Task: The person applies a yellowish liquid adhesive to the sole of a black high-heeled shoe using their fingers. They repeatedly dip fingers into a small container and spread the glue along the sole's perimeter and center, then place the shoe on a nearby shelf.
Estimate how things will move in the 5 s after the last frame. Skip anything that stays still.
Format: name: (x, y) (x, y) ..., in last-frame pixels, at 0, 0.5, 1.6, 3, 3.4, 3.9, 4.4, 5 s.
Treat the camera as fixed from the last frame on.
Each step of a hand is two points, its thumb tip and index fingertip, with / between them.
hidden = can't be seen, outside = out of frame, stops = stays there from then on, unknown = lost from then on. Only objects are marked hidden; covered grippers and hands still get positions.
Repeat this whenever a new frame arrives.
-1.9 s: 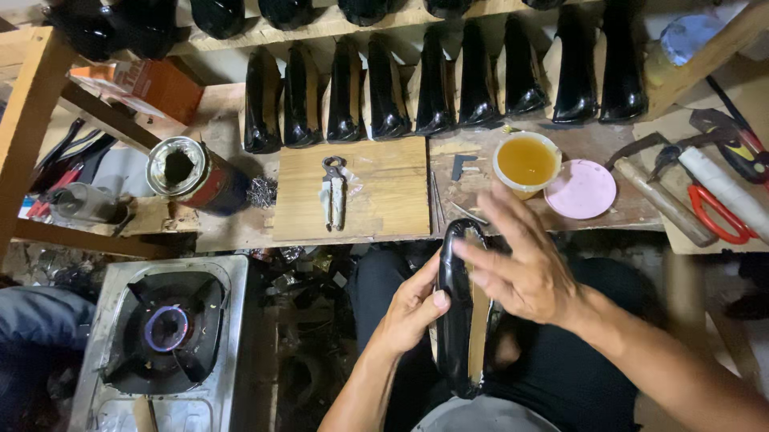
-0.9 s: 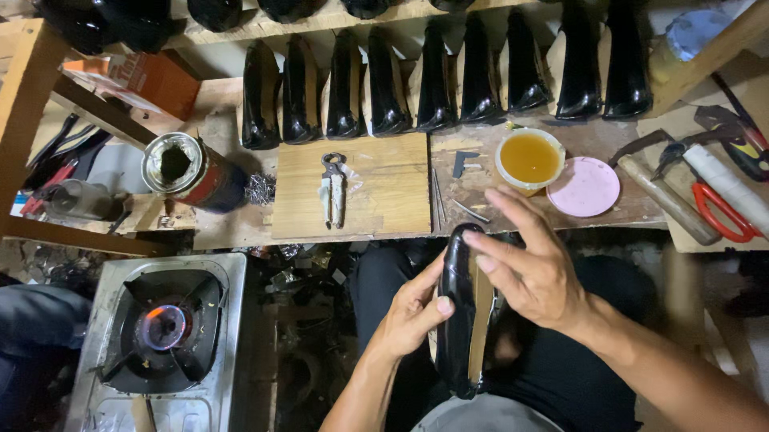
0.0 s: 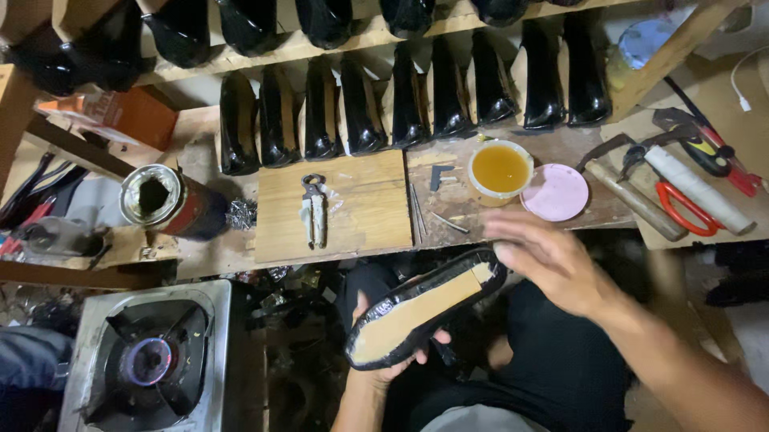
black glossy shoe with tan sole: (425, 307) (431, 293) (451, 276) (446, 280) (440, 281) (444, 280) (451, 282) (450, 283)
left hand: (357, 289)/(431, 280) (391, 297)/(420, 255) (416, 274)/(436, 242) (412, 271)/(430, 242) (400, 270)/(422, 242) (395, 264)/(431, 241) (410, 268)/(440, 248) (417, 275)/(432, 242)
right hand: (507, 256)/(489, 228) (500, 198)/(514, 188) (448, 351)/(429, 330) (449, 345)/(429, 322) (483, 228)/(482, 212) (504, 218)/(510, 223) (452, 372)/(426, 346) (467, 385)/(443, 361)

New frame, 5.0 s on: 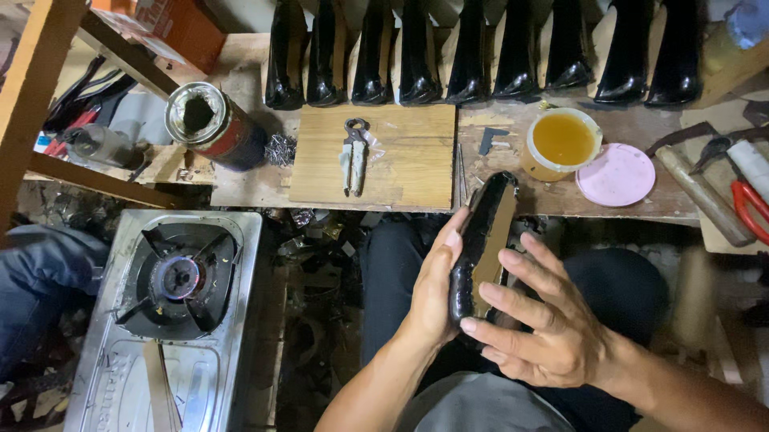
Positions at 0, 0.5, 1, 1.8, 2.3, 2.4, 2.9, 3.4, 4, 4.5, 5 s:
black glossy shoe with tan sole: (483, 252) (488, 248) (484, 250) (476, 251) (477, 254) (477, 254) (464, 253) (460, 271) (486, 264) (484, 266) (495, 282)
left hand: (451, 237)/(469, 209) (459, 251)/(470, 209) (441, 241)/(466, 209) (431, 235)/(463, 214) (429, 234)/(468, 217) (428, 233)/(469, 216) (423, 250)/(446, 215) (425, 261)/(447, 228) (455, 252)/(469, 222) (454, 260)/(465, 224) (460, 286)/(483, 246)
right hand: (488, 351)/(467, 324) (491, 342)/(474, 317) (495, 321)/(478, 291) (477, 351)/(459, 322) (479, 348)/(464, 320) (482, 355)/(465, 323) (541, 184)/(564, 151) (544, 213)/(540, 211) (490, 307)/(474, 272) (482, 333)/(464, 314) (516, 285)/(498, 264)

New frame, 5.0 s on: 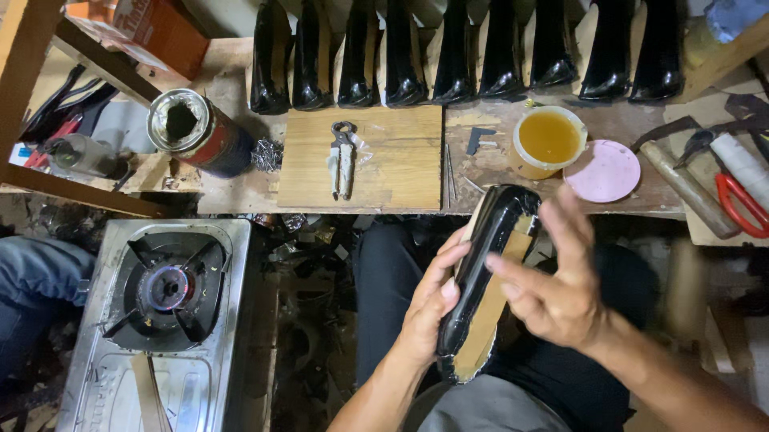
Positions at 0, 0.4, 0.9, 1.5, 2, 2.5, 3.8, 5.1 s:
black glossy shoe with tan sole: (487, 282) (483, 276) (481, 275) (472, 273) (458, 276) (451, 287) (467, 288) (436, 299)
left hand: (451, 287)/(473, 246) (452, 275)/(469, 237) (456, 259)/(467, 230) (450, 257)/(460, 227) (429, 266)/(443, 233) (412, 286)/(434, 248) (440, 304)/(451, 262) (397, 289)/(431, 250)
right hand: (506, 284)/(488, 263) (496, 295)/(480, 270) (479, 320)/(462, 300) (475, 332)/(460, 315) (515, 247)/(514, 229) (552, 173)/(554, 177) (506, 245)/(500, 222) (535, 171)/(552, 153)

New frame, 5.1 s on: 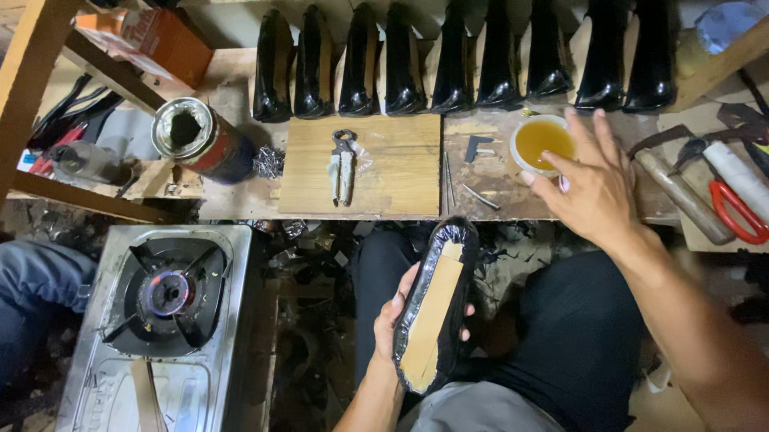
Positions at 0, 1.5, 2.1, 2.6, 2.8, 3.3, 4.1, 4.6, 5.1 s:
black glossy shoe with tan sole: (435, 305) (433, 300) (441, 291) (451, 286) (465, 283) (467, 276) (447, 274) (448, 299) (452, 301)
left hand: (396, 295)/(430, 256) (397, 281)/(443, 255) (405, 285)/(432, 250) (421, 277)/(436, 245) (433, 276)/(450, 242) (435, 263)/(450, 233) (414, 257)/(430, 228) (356, 273)/(436, 262) (413, 300)/(450, 266)
right hand: (533, 178)/(549, 161) (516, 259)/(505, 230) (517, 202)/(526, 183) (532, 205)/(535, 210) (495, 262)/(478, 227) (466, 345)/(447, 326) (483, 369)/(463, 340) (528, 286)/(520, 210) (541, 173)/(555, 155)

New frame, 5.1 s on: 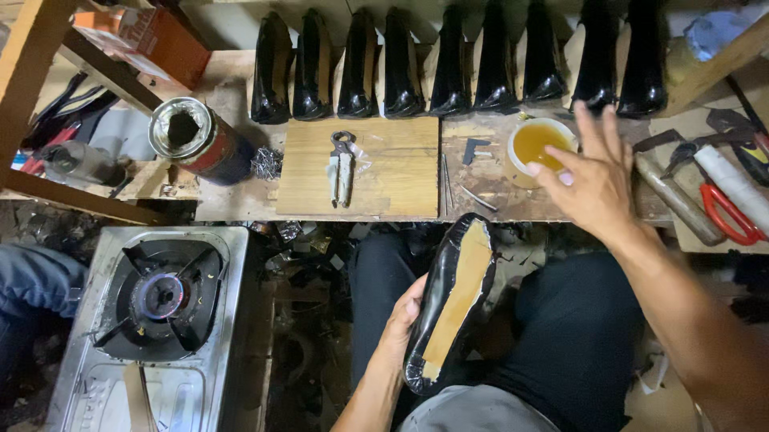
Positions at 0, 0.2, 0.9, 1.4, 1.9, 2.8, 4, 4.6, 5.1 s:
black glossy shoe with tan sole: (451, 302) (453, 301) (460, 288) (463, 289) (463, 281) (486, 374) (480, 339) (365, 215) (229, 57)
left hand: (412, 302)/(448, 268) (412, 303)/(450, 267) (420, 291)/(453, 259) (429, 291)/(453, 254) (433, 277)/(453, 247) (445, 375)/(475, 308) (431, 323)/(451, 303) (311, 275)/(336, 236) (198, 74)/(213, 72)
right hand: (536, 177)/(550, 158) (532, 216)/(522, 216) (472, 345)/(455, 321) (484, 309)/(469, 274) (477, 381)/(458, 352) (528, 340)/(522, 307) (571, 269)/(536, 241) (547, 292)/(536, 267) (493, 317)/(506, 294)

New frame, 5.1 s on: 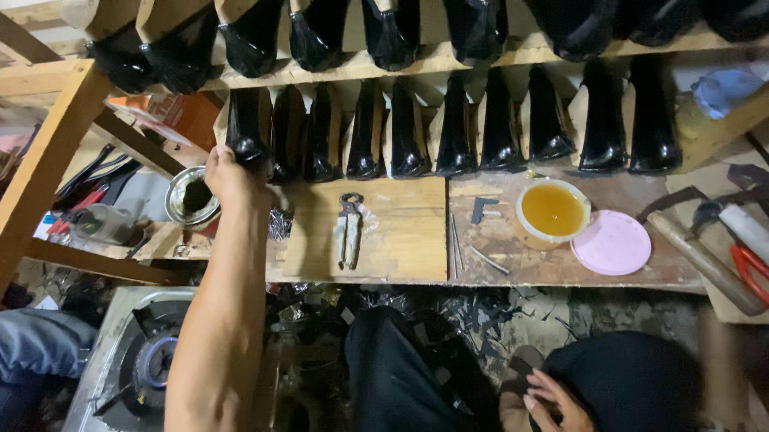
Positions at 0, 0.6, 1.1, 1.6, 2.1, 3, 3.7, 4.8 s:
left hand: (218, 139)/(232, 136) (184, 140)/(195, 146) (214, 122)/(186, 137) (249, 150)/(219, 104) (269, 153)/(241, 119) (230, 203)/(207, 159) (298, 239)/(281, 202) (488, 378)/(477, 375)
right hand: (515, 381)/(527, 353) (504, 378)/(499, 354) (489, 378)/(489, 352) (485, 386)/(480, 354) (488, 396)/(498, 355) (512, 411)/(514, 375) (498, 406)/(499, 374) (482, 383)/(480, 354)

